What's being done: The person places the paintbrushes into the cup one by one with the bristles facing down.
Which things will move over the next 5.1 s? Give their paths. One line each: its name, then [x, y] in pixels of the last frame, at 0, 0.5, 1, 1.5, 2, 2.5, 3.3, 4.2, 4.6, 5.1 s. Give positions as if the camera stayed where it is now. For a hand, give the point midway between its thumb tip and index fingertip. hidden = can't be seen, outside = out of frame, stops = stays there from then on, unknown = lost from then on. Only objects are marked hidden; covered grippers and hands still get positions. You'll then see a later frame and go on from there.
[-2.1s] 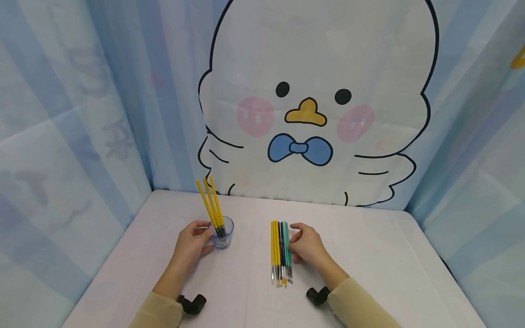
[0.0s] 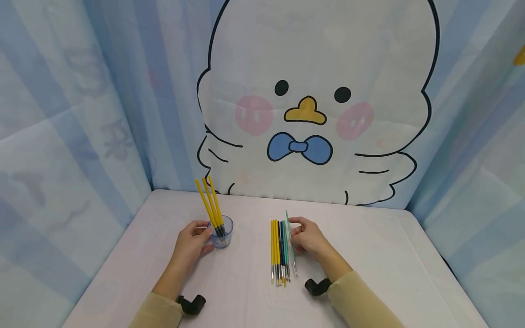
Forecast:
thin teal paintbrush: [291, 243] [280, 232] [269, 220] [255, 207] [246, 200] [236, 208] [221, 210] stops
right hand: [289, 229] [282, 219] [272, 207] [262, 195] [253, 190] [240, 197] [237, 204] [252, 210] [263, 210] [276, 213]

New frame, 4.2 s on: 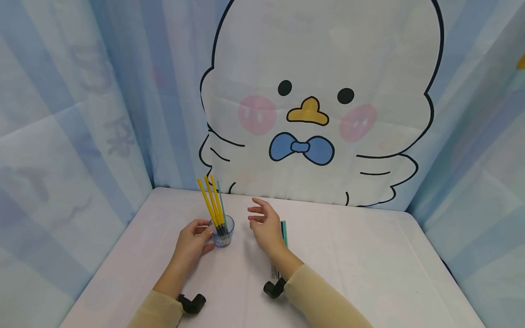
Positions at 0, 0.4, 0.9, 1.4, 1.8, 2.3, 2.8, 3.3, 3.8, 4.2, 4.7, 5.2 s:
teal paintbrush: [287, 250] [287, 250] [287, 250] [287, 250] [287, 250] [287, 250] [289, 251] [291, 253] [293, 254] [291, 250] [287, 244] [278, 233]
right hand: [253, 209] [265, 210] [278, 213] [289, 217] [292, 224] [288, 233] [291, 235] [291, 237] [292, 236] [290, 235] [286, 227] [280, 218]

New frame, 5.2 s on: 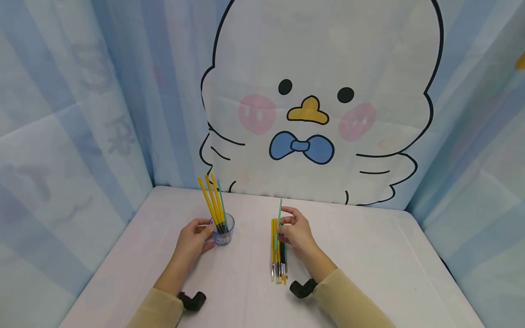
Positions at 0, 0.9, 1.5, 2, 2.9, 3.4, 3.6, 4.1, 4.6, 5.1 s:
teal paintbrush: [278, 231] [260, 209] [244, 200] [235, 206] [226, 208] stops
right hand: [280, 217] [266, 196] [252, 188] [240, 195] [238, 205] [246, 207] [250, 208] [259, 213] [268, 216] [280, 220]

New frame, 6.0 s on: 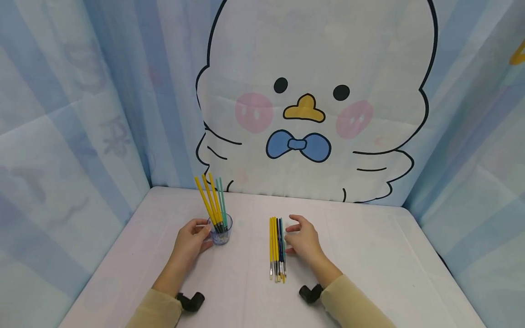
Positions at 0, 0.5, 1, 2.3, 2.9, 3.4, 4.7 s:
slim teal paintbrush: [284, 248] [284, 248] [285, 248] [287, 250] [285, 247] [275, 234] [249, 200]
right hand: [288, 225] [286, 230] [286, 232] [287, 232] [284, 231] [276, 220] [256, 189]

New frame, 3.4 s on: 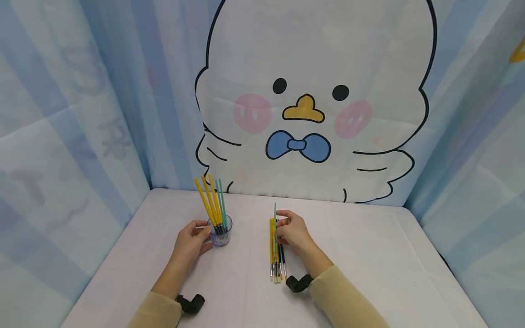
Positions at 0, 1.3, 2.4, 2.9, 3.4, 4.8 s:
slim teal paintbrush: [275, 235] [249, 201] [231, 209] [227, 209] stops
right hand: [276, 221] [255, 190] [234, 198] [233, 200] [241, 203] [272, 214]

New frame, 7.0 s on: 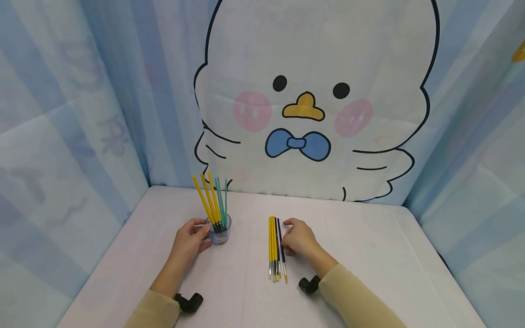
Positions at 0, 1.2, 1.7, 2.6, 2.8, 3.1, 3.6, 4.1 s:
dark blue paintbrush: [282, 250] [284, 250] [285, 250] [277, 239] [272, 234] [268, 226] [261, 215] [253, 205]
right hand: [283, 232] [284, 235] [284, 234] [277, 223] [275, 219] [274, 211] [269, 203] [260, 195]

